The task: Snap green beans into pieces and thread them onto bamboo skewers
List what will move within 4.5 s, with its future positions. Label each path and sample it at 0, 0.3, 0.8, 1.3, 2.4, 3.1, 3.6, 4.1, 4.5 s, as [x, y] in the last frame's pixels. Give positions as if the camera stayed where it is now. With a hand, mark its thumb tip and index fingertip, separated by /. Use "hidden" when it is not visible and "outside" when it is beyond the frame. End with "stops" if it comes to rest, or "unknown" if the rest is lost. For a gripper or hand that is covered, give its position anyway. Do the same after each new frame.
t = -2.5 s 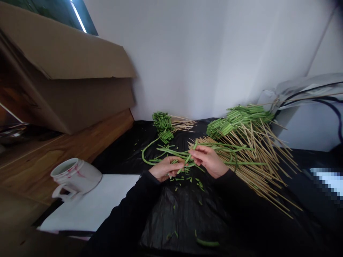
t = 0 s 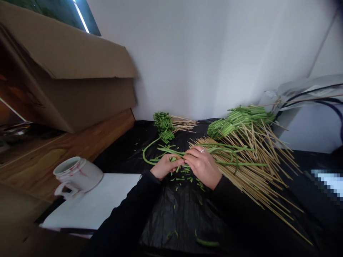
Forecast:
short green bean: [181, 161] [182, 160] [182, 162] [184, 164] [183, 154] hidden hidden hidden hidden
handful of green bean pieces: [173, 166] [174, 165] [174, 164] [168, 160] [168, 157] [163, 158] [174, 166] [179, 179] [179, 179]
left hand: [186, 161]/[183, 165] [186, 158]/[184, 163] [184, 156]/[182, 161] [177, 149]/[177, 153] [183, 157]/[181, 158] [169, 145]/[169, 146] [188, 167]/[186, 168] [188, 170]/[188, 171] [175, 156]/[178, 151]
right hand: [187, 159]/[184, 162] [189, 159]/[185, 161] [186, 163]/[179, 160] [187, 161]/[184, 163] [189, 151]/[185, 155] [185, 162]/[188, 165] [200, 145]/[196, 155] [195, 156]/[194, 159] [194, 155]/[191, 156]

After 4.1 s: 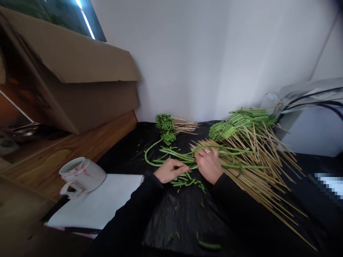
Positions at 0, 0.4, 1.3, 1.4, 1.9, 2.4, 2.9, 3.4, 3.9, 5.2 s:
long thin green bean: hidden [190, 155] [207, 146] [208, 146] [209, 145] [208, 146] [210, 152] [211, 153] [209, 155] [208, 155]
left hand: [190, 172]/[190, 173] [177, 158]/[180, 153] [185, 161]/[186, 156] [185, 160]/[184, 157] [182, 155]/[184, 163] [192, 170]/[188, 171] [181, 155]/[183, 158] [177, 151]/[177, 154] [183, 157]/[186, 160] [178, 151]/[177, 155]
right hand: [197, 158]/[196, 160] [196, 157]/[193, 158] [199, 146]/[194, 147] [200, 146]/[196, 146] [202, 145]/[200, 150] [192, 153]/[194, 159] [192, 153]/[194, 156] [191, 156]/[191, 159] [192, 159]/[194, 163] [189, 159]/[187, 157]

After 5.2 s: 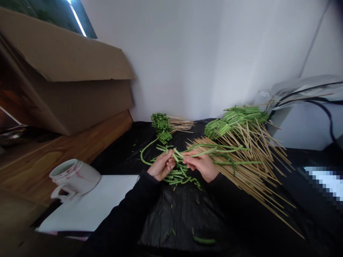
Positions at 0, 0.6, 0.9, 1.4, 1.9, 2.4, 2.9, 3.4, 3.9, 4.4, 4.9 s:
long thin green bean: [203, 153] [195, 146] [194, 146] [194, 146] [194, 146] [196, 145] [191, 144] [188, 146] [196, 151] [194, 149] [195, 146]
handful of green bean pieces: [169, 161] [167, 162] [167, 163] [168, 163] [168, 162] [170, 163] [161, 160] [172, 169] [169, 164] [169, 167] [173, 171]
left hand: [174, 150]/[172, 154] [174, 150]/[171, 156] [176, 151]/[175, 156] [176, 151]/[172, 155] [177, 152]/[173, 156] [183, 158]/[179, 161] [168, 147]/[167, 152] [185, 166]/[186, 170] [176, 154]/[173, 158] [178, 154]/[178, 161] [186, 172]/[187, 175]
right hand: [185, 157]/[183, 155] [180, 161]/[180, 166] [179, 163]/[178, 167] [178, 167]/[180, 170] [178, 166]/[181, 170] [184, 163]/[186, 164] [188, 151]/[186, 158] [186, 156]/[183, 156] [187, 155]/[187, 155] [183, 160]/[185, 160] [189, 152]/[190, 153]

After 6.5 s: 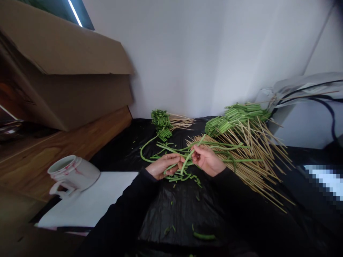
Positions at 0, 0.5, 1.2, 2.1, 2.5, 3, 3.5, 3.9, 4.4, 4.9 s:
long thin green bean: [192, 153] [190, 155] [195, 151] [186, 158] [182, 154] [181, 159] hidden hidden hidden hidden
thick pale green bean: hidden hidden hidden hidden hidden hidden [182, 152] [183, 152] [178, 152] [192, 152]
handful of green bean pieces: [170, 168] [170, 171] [163, 156] [172, 170] [169, 163] [173, 168] [162, 157] [162, 158] [163, 163] [171, 169]
left hand: [182, 159]/[185, 162] [185, 164]/[185, 169] [168, 146]/[166, 150] [186, 163]/[187, 167] [176, 151]/[176, 153] [179, 153]/[185, 165] [163, 143]/[165, 148] [166, 145]/[165, 151] [171, 146]/[171, 147] [182, 154]/[185, 156]
right hand: [194, 145]/[193, 150] [188, 151]/[187, 155] [188, 151]/[189, 153] [187, 153]/[190, 156] [186, 155]/[188, 155] [181, 157]/[180, 156] [194, 157]/[193, 159] [197, 154]/[194, 155] [191, 154]/[189, 155] [185, 151]/[181, 149]

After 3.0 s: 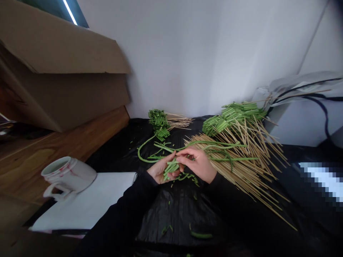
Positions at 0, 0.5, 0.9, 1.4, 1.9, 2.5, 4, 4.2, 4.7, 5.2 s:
thick pale green bean: hidden [180, 152] [180, 152] [176, 152] [190, 152] [194, 151] [197, 145] stops
handful of green bean pieces: [171, 168] [160, 157] [160, 159] [160, 163] [168, 169] [164, 172] [167, 158] [173, 164] [174, 167] [172, 170]
left hand: [177, 152]/[183, 164] [160, 143]/[162, 148] [164, 145]/[162, 151] [168, 146]/[169, 146] [180, 153]/[182, 155] [178, 155]/[177, 168] [177, 150]/[176, 154] [186, 160]/[185, 165] [188, 165]/[186, 170] [182, 156]/[181, 163]
right hand: [178, 157]/[178, 155] [192, 156]/[191, 159] [195, 154]/[192, 154] [189, 153]/[187, 155] [182, 151]/[178, 149] [202, 137]/[200, 135] [191, 145]/[189, 145] [186, 150]/[186, 147] [179, 161]/[184, 161] [184, 149]/[187, 156]

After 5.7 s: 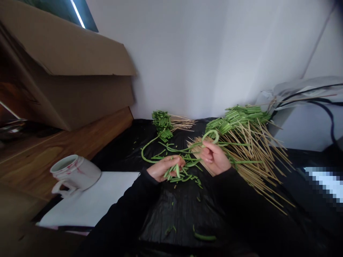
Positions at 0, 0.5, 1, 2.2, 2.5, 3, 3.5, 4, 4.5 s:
thick pale green bean: [209, 133] [190, 149] [189, 151] [196, 148] [195, 147] [199, 150] [211, 142] [201, 148] [196, 153]
handful of green bean pieces: [172, 171] [170, 171] [173, 171] [176, 170] [176, 169] [177, 171] [168, 160] [181, 180] [181, 180]
left hand: [182, 158]/[179, 167] [177, 149]/[181, 159] [189, 163]/[188, 165] [190, 166]/[189, 173] [185, 166]/[187, 171] [185, 160]/[186, 164] [174, 150]/[175, 153] [185, 156]/[188, 158] [187, 161]/[189, 161]
right hand: [199, 143]/[206, 152] [183, 161]/[181, 164] [186, 156]/[190, 168] [186, 156]/[190, 158] [184, 161]/[187, 161] [186, 152]/[190, 157] [204, 141]/[209, 146] [194, 151]/[194, 151] [194, 151]/[192, 152]

